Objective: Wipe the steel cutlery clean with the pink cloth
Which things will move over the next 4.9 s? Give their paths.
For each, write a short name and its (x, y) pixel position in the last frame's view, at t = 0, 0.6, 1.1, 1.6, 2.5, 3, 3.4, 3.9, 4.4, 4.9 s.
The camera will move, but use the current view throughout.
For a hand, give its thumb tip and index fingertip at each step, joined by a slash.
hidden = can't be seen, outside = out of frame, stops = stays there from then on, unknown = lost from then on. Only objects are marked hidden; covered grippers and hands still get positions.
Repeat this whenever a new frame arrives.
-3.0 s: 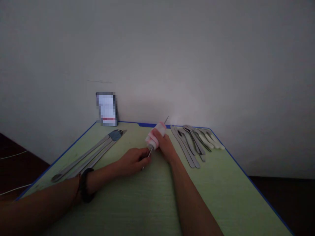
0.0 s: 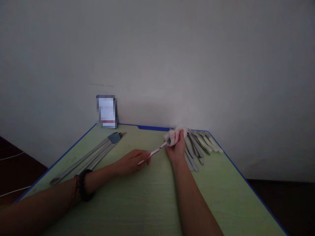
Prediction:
steel table knife: (161, 147) (157, 138) (155, 137) (151, 143) (149, 150) (152, 151) (153, 151) (149, 152) stops
pink and white cloth: (175, 136) (160, 136) (158, 137) (155, 137) (153, 139) (157, 139) (155, 139) stops
left hand: (151, 152)/(148, 165) (146, 143)/(148, 151) (148, 147)/(146, 154) (149, 151)/(146, 158) (152, 155)/(144, 167) (151, 159)/(142, 169) stops
right hand: (181, 128)/(176, 130) (164, 129)/(158, 133) unknown

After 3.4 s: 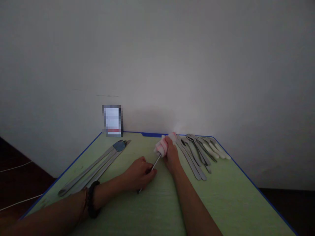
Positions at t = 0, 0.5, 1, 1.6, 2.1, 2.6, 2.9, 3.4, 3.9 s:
pink and white cloth: (160, 147) (158, 147) (158, 148) (158, 148) (170, 144) (166, 145) (163, 145) stops
left hand: (156, 169)/(148, 179) (156, 167)/(148, 179) (155, 168)/(148, 179) (155, 168)/(148, 178) (152, 178)/(145, 182) (155, 175)/(146, 180) stops

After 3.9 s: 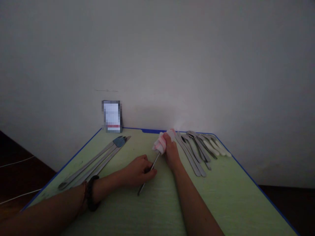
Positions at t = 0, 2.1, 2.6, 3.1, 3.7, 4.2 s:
steel table knife: (157, 158) (160, 151) stops
left hand: (155, 171)/(146, 176) (157, 159)/(154, 167) (156, 161)/(150, 165) (155, 164)/(148, 169) (155, 163)/(148, 169) (156, 160)/(147, 168)

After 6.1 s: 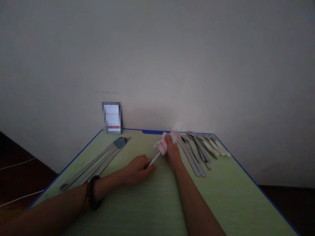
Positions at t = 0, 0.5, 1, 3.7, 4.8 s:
steel table knife: (159, 153) (162, 153) (163, 152) (163, 152) (167, 153)
pink and white cloth: (165, 142) (168, 142) (170, 142) (170, 142) (181, 140)
right hand: (166, 133)/(162, 140) (171, 132)/(168, 137) (174, 131)/(171, 136) (176, 132)/(171, 137) (187, 135)/(181, 135)

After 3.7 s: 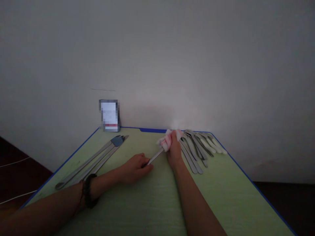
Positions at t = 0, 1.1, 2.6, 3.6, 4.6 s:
pink and white cloth: (168, 140) (179, 138) (161, 136) (159, 140) (167, 139)
left hand: (153, 166)/(144, 171) (155, 166)/(147, 170) (154, 154)/(147, 161) (155, 154)/(146, 163) (155, 163)/(142, 169)
right hand: (175, 130)/(170, 135) (185, 133)/(180, 133) (167, 136)/(166, 137) (162, 134)/(158, 138) (177, 128)/(163, 134)

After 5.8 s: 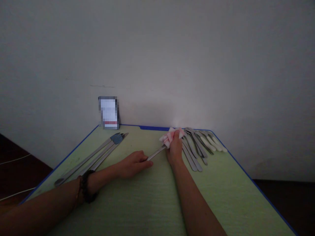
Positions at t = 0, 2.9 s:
left hand: (153, 162)/(140, 167) (150, 154)/(150, 160)

